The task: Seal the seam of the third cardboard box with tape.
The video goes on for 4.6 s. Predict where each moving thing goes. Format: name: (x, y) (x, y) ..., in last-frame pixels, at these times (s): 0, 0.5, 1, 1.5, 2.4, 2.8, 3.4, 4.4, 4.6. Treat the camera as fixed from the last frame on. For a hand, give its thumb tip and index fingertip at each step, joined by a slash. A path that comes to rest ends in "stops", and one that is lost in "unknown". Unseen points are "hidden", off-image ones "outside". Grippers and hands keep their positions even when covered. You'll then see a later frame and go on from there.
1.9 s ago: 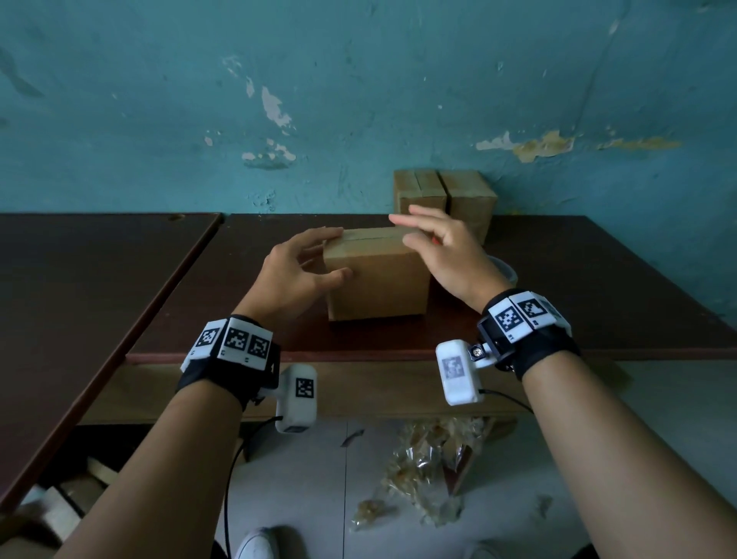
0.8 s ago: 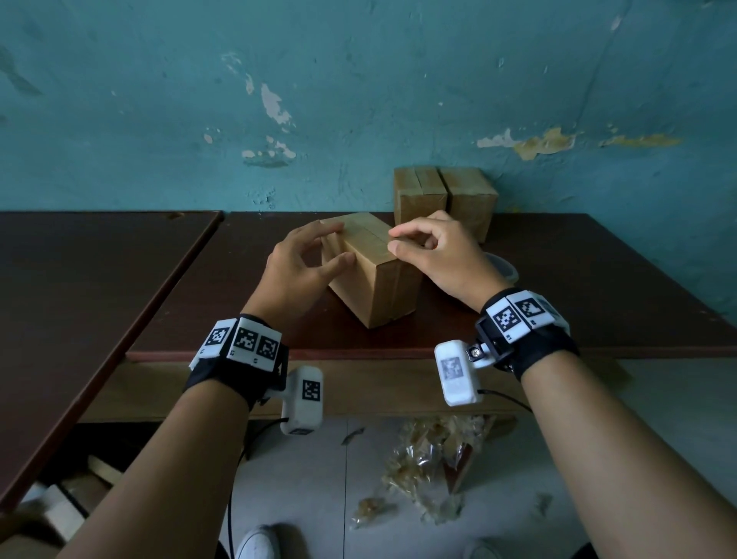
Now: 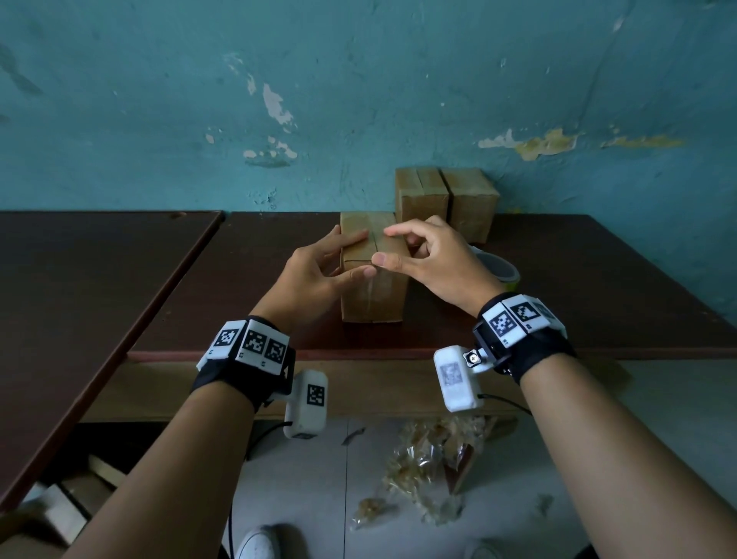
orange tape dispenser with tape roll: (493, 271) (463, 272) (462, 268) (462, 233) (409, 221) (412, 228) (422, 236) (455, 247) (456, 248)
left hand: (370, 272)/(368, 233) (377, 263)/(363, 221) (379, 264)/(365, 223) (375, 244)/(362, 216) (333, 207)/(342, 187) (330, 201)/(340, 191) (346, 227)/(334, 198) (324, 240)/(313, 218) (325, 241)/(313, 223)
right hand: (379, 255)/(386, 230) (450, 234)/(460, 232) (445, 266)/(474, 265) (463, 225)/(486, 250) (396, 208)/(441, 230) (403, 210)/(434, 234) (411, 219)/(431, 245) (438, 230)/(454, 248) (442, 234)/(453, 250)

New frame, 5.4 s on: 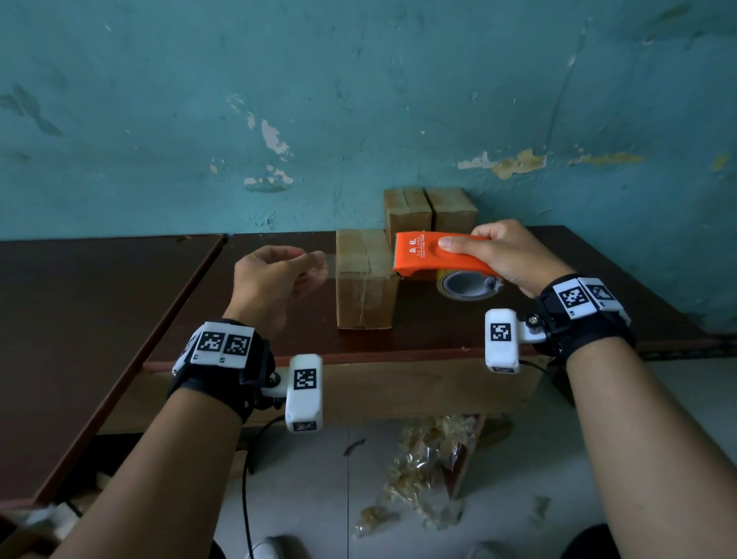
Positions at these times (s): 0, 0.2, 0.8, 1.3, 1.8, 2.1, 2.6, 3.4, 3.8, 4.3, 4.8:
small brown cardboard box: (366, 279) (366, 279) (366, 279) (351, 279) (343, 279) (346, 279) (343, 280) stops
orange tape dispenser with tape roll: (448, 262) (448, 261) (445, 273) (423, 281) (404, 286) (408, 287) (407, 291) (431, 299) (438, 302) (416, 309) (424, 311)
left hand: (318, 253)/(302, 253) (323, 257)/(304, 255) (325, 268)/(306, 266) (343, 253)/(293, 262) (339, 256)/(274, 265) (354, 255)/(280, 261) (347, 256)/(280, 270) (347, 256)/(282, 269) (344, 257)/(282, 271) stops
right hand: (440, 239)/(461, 257) (441, 240)/(467, 255) (433, 253)/(452, 271) (415, 256)/(426, 281) (399, 261)/(409, 291) (402, 264)/(412, 296) (401, 270)/(406, 298) (421, 280)/(428, 302) (425, 282)/(439, 307) (393, 282)/(407, 297) (401, 288)/(424, 306)

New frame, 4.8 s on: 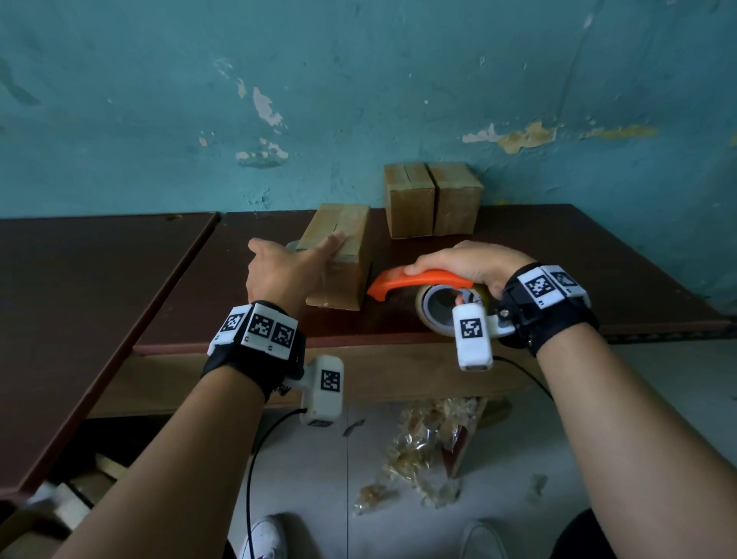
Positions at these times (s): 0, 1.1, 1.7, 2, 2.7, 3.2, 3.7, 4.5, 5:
orange tape dispenser with tape roll: (428, 292) (430, 265) (445, 269) stops
left hand: (339, 230)/(275, 248) (303, 214)/(290, 245) (308, 231)/(317, 255) (322, 213)/(323, 249) (305, 253)/(316, 260) (303, 256)/(315, 225) (311, 269)/(319, 238) (328, 270)/(320, 234) (328, 265)/(321, 235)
right hand: (403, 267)/(426, 287) (411, 230)/(434, 229) (370, 223)/(373, 256) (361, 235)/(363, 233) (364, 236)/(364, 234) (380, 267)/(364, 234) (380, 267)/(370, 234) (368, 267)/(366, 230) (366, 260)/(366, 229)

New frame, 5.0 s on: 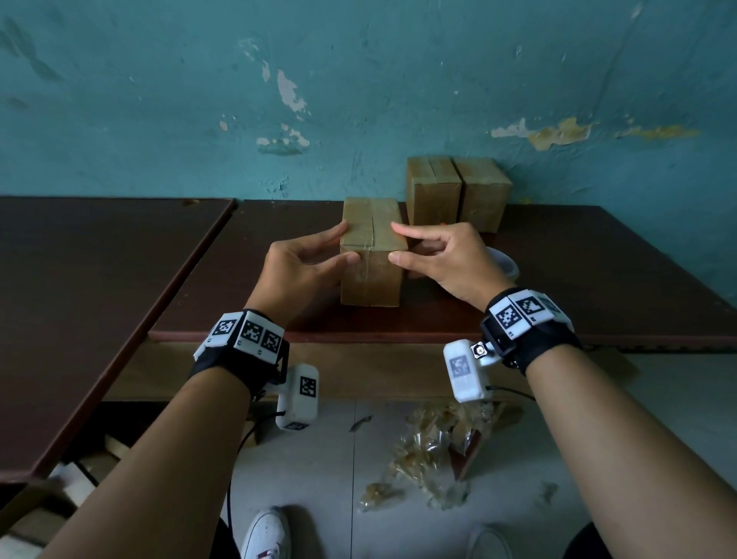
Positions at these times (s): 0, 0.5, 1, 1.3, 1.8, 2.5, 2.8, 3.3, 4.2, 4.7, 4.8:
small brown cardboard box: (372, 252) (374, 252) (372, 252) (373, 252) (372, 252) (371, 252) (372, 252) (372, 252) (371, 228) (381, 205) (382, 202)
left hand: (351, 258)/(344, 226) (358, 261)/(344, 227) (353, 250)/(344, 229) (354, 258)/(343, 229) (356, 259)/(347, 232) (370, 238)/(346, 229) (370, 250)/(344, 226) (362, 259)/(344, 237) (360, 235)/(350, 214) (374, 209)/(358, 195) (375, 206)/(360, 191)
right hand: (392, 255)/(392, 223) (395, 265)/(394, 224) (396, 254)/(395, 225) (396, 262)/(395, 226) (396, 263)/(394, 226) (378, 243)/(392, 224) (380, 252)/(392, 226) (382, 261)/(390, 225) (383, 235)/(388, 203) (393, 209)/(397, 180) (396, 203)/(399, 180)

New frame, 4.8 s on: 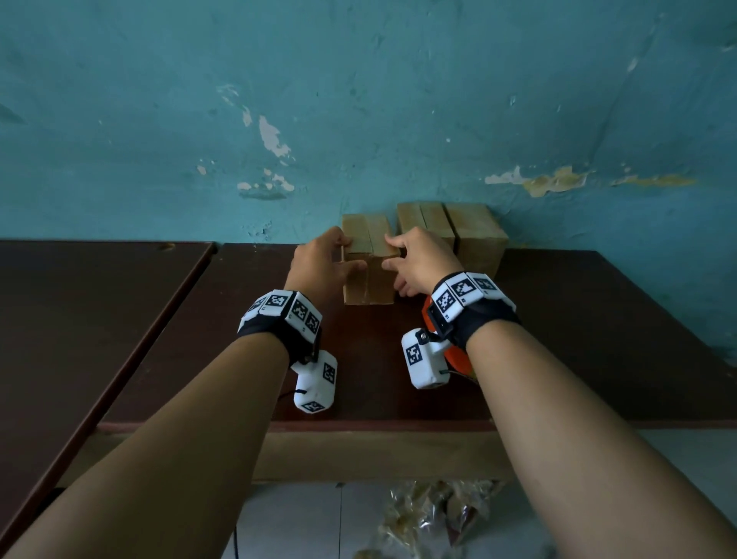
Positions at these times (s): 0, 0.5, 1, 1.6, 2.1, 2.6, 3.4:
small brown cardboard box: (370, 259) (373, 245) (374, 241) (381, 242) stops
orange tape dispenser with tape roll: (450, 342) (450, 342) (450, 342) (450, 342) (481, 342) (532, 323) (604, 329)
left hand: (362, 264)/(346, 246) (367, 247)/(353, 232) (367, 246)/(354, 226) (379, 254)/(357, 236) (450, 322)/(428, 311) (512, 324)/(510, 310) (582, 340)/(575, 328)
right hand: (385, 260)/(389, 233) (395, 231)/(393, 234) (394, 242)/(396, 220) (418, 249)/(416, 250) (471, 328)/(477, 312) (493, 337)/(512, 348) (579, 341)/(592, 353)

